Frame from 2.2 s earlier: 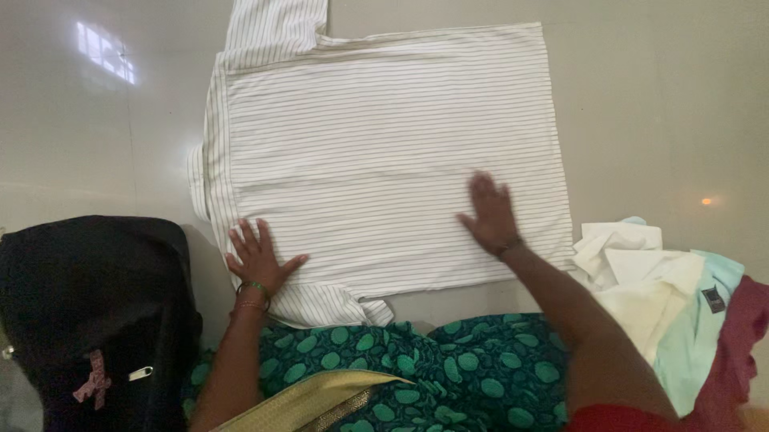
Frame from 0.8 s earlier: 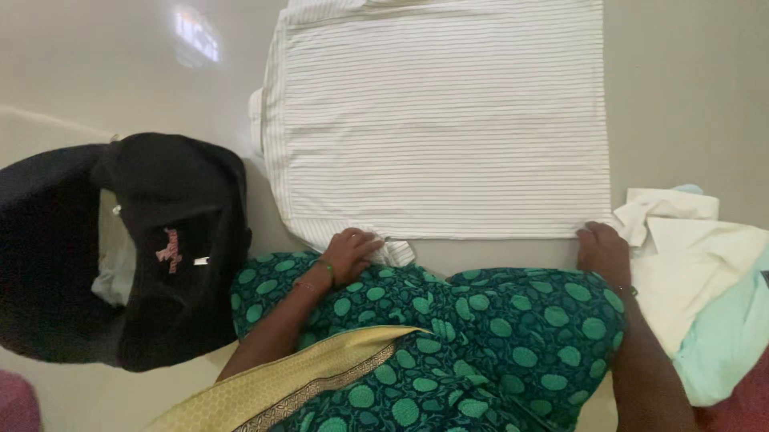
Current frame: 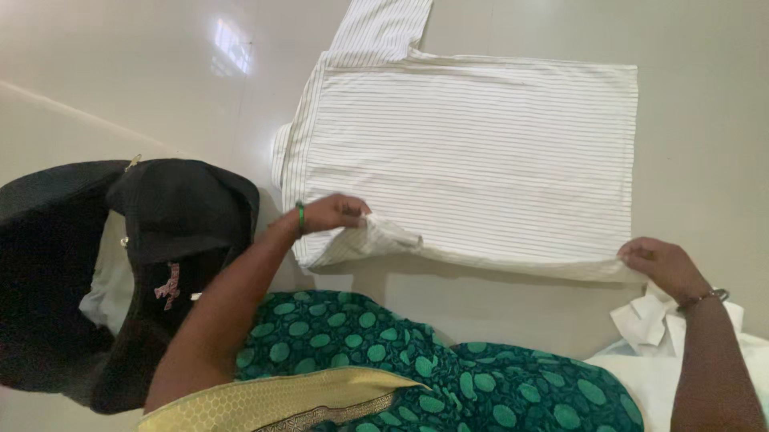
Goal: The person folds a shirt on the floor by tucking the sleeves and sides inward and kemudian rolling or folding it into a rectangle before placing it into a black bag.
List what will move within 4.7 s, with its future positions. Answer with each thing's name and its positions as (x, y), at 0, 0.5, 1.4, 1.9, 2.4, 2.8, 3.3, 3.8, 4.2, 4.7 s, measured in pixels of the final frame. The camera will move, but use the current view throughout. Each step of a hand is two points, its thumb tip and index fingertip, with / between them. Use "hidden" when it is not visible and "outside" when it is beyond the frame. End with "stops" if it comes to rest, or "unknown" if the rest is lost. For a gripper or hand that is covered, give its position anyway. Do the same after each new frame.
white pinstriped shirt: (463, 162) (451, 157) (457, 164) (461, 173) (464, 172) (468, 175) (461, 169) (480, 177) (465, 176) (458, 175)
left hand: (363, 224)/(368, 222) (320, 196)/(311, 175) (302, 212)/(295, 220) (349, 210)/(329, 177) (384, 187)/(377, 177) (344, 150)/(343, 152) (336, 141)/(330, 134) (310, 190)/(303, 179) (308, 209)/(293, 212) (299, 199)/(295, 201)
right hand: (622, 259)/(619, 261) (637, 203)/(636, 217) (647, 268)/(653, 253) (649, 244)/(649, 226) (624, 238)/(629, 235) (634, 225)/(637, 219) (643, 219)/(647, 215) (638, 218)/(646, 212) (636, 229)/(649, 230) (650, 228)/(658, 234)

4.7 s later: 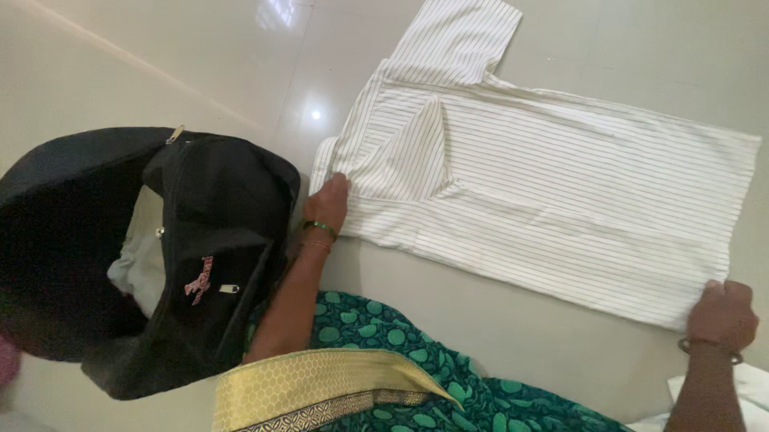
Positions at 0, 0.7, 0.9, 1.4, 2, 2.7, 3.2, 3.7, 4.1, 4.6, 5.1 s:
white pinstriped shirt: (523, 192) (524, 194) (520, 182) (521, 180) (515, 175) (523, 178) stops
left hand: (346, 185)/(341, 186) (344, 183)/(338, 177) (371, 200)/(371, 187) (430, 163)/(459, 142) (424, 148)/(427, 145) (447, 215)/(465, 195) (459, 225)/(456, 188) (458, 222)/(455, 187) (464, 241)/(470, 208) (350, 203)/(341, 171) (339, 184)/(330, 169)
right hand: (715, 284)/(720, 291) (723, 287)/(740, 296) (700, 249)/(719, 241) (633, 213)/(611, 203) (658, 231)/(657, 225) (549, 221)/(555, 201) (574, 238)/(598, 205) (605, 227)/(650, 206) (519, 228)/(549, 198) (520, 234)/(550, 204) (519, 237)/(550, 208)

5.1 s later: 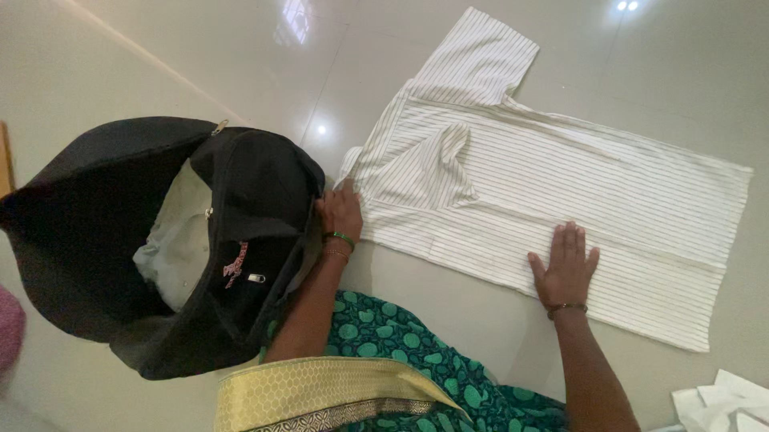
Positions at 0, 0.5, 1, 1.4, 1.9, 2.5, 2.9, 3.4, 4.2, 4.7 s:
white pinstriped shirt: (538, 204) (535, 209) (538, 203) (538, 203) (538, 203) (538, 203) (538, 203) (541, 201) (528, 211) (521, 207)
left hand: (357, 195)/(348, 180) (356, 196)/(361, 182) (389, 215)/(394, 204) (461, 233)/(468, 205) (462, 235)/(464, 204) (396, 232)/(391, 200) (393, 237)/(387, 204) (378, 243)/(384, 233) (399, 215)/(400, 212) (379, 195)/(404, 207)
right hand: (531, 253)/(560, 228) (531, 255)/(560, 227) (531, 249)/(557, 225) (489, 247)/(504, 214) (670, 271)/(705, 251) (628, 279)/(659, 253) (630, 289)/(669, 262) (676, 342)/(675, 332) (541, 220)/(547, 207) (448, 149)/(445, 144)

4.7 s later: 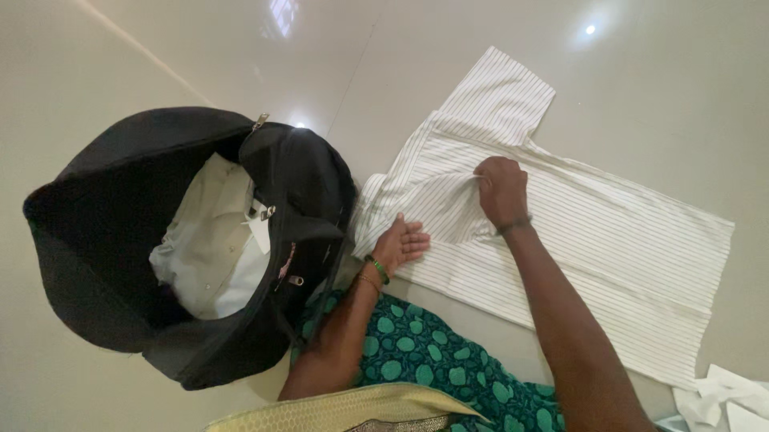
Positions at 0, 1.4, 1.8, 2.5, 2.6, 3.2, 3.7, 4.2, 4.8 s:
left hand: (400, 215)/(420, 228) (414, 227)/(398, 219) (411, 213)/(394, 189) (418, 206)/(410, 179) (419, 206)/(405, 180) (417, 209)/(411, 182) (428, 215)/(442, 203) (421, 212)/(410, 193) (415, 206)/(412, 182)
right hand: (479, 178)/(476, 173) (504, 239)/(507, 241) (505, 239)/(513, 233) (509, 243)/(518, 236) (510, 243)/(519, 236) (511, 245)/(520, 238) (484, 244)/(486, 228) (519, 251)/(521, 253) (511, 248)/(513, 252)

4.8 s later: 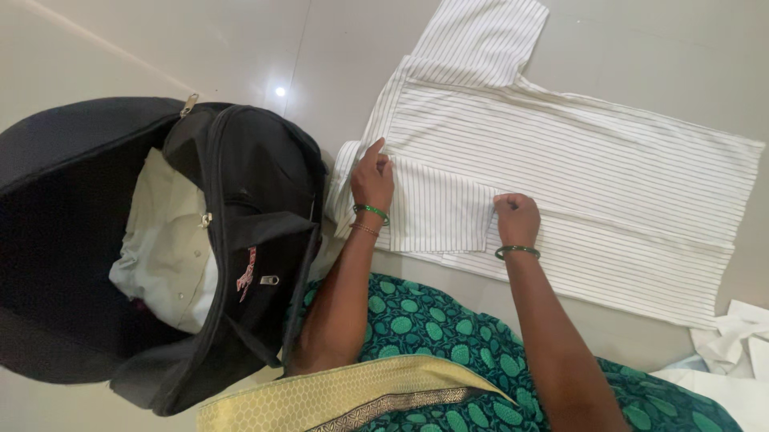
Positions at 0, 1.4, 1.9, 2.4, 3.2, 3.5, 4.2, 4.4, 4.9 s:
left hand: (388, 166)/(381, 140) (430, 211)/(422, 173) (443, 216)/(443, 181) (413, 197)/(405, 161) (404, 193)/(393, 159) (407, 196)/(397, 163) (439, 177)/(444, 154) (468, 137)/(479, 113) (418, 104)/(405, 69)
right hand: (497, 197)/(499, 201) (625, 241)/(661, 216) (460, 229)/(476, 193) (450, 222)/(465, 189) (496, 226)/(519, 190) (627, 242)/(664, 222) (616, 198)/(645, 178) (485, 172)/(494, 138) (666, 171)/(702, 150)

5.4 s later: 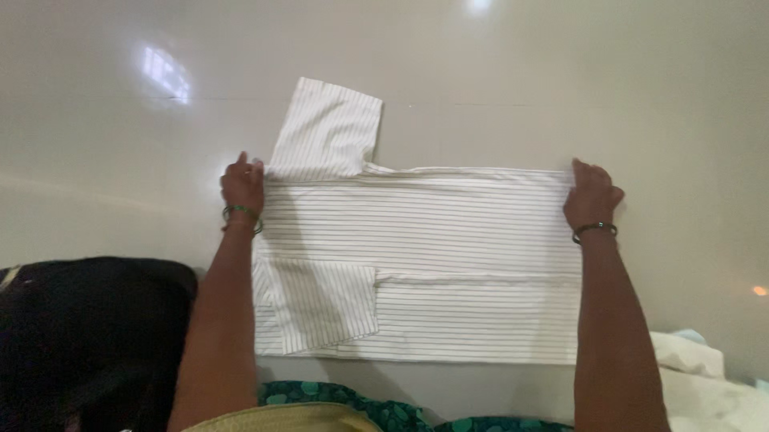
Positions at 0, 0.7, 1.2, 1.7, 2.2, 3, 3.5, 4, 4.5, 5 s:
white pinstriped shirt: (415, 264) (420, 265) (422, 301) (431, 303) (416, 295) (418, 301) (422, 295) (426, 289) stops
left hand: (260, 163)/(256, 164) (289, 148)/(274, 157) (252, 302)/(256, 298) (246, 250)/(242, 247) (248, 230)/(220, 220) (241, 227)/(225, 217) (239, 232)/(221, 214) (352, 263)/(345, 233) (365, 268)/(351, 233) (361, 268)/(345, 235)
right hand: (578, 191)/(581, 163) (569, 205)/(568, 197) (602, 291)/(600, 298) (634, 277)/(630, 269) (617, 248)/(617, 254) (606, 237)/(611, 241) (616, 238)/(624, 244) (401, 236)/(418, 207) (539, 248)/(569, 216) (522, 263)/(550, 236)

